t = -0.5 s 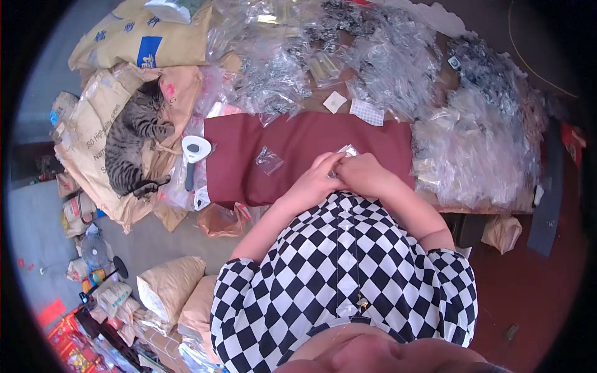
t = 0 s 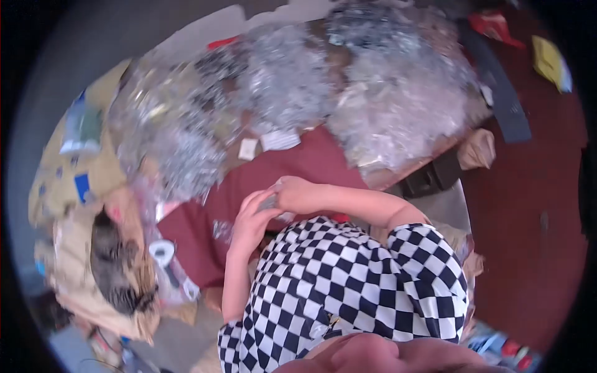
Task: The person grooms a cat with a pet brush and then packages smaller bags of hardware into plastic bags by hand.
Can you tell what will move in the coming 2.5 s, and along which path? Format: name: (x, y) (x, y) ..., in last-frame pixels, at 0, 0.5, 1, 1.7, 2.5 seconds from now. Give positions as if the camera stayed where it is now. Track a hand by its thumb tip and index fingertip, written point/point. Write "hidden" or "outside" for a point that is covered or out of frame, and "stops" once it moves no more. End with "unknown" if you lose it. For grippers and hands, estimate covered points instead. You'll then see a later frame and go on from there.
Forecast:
stack of clear zip bags: (271, 200) (289, 197) (286, 196) (281, 197) (277, 198)
small clear bag of hardware: hidden hidden (363, 60) (246, 96) (234, 103)
left hand: (273, 218)/(279, 210) (284, 223)/(284, 201) (280, 213)/(280, 210) (260, 206)/(261, 204) (254, 200)/(257, 202)
right hand: (286, 210)/(283, 209) (424, 50)/(422, 45) (363, 61)/(370, 49) (246, 107)/(245, 101) (230, 106)/(230, 105)

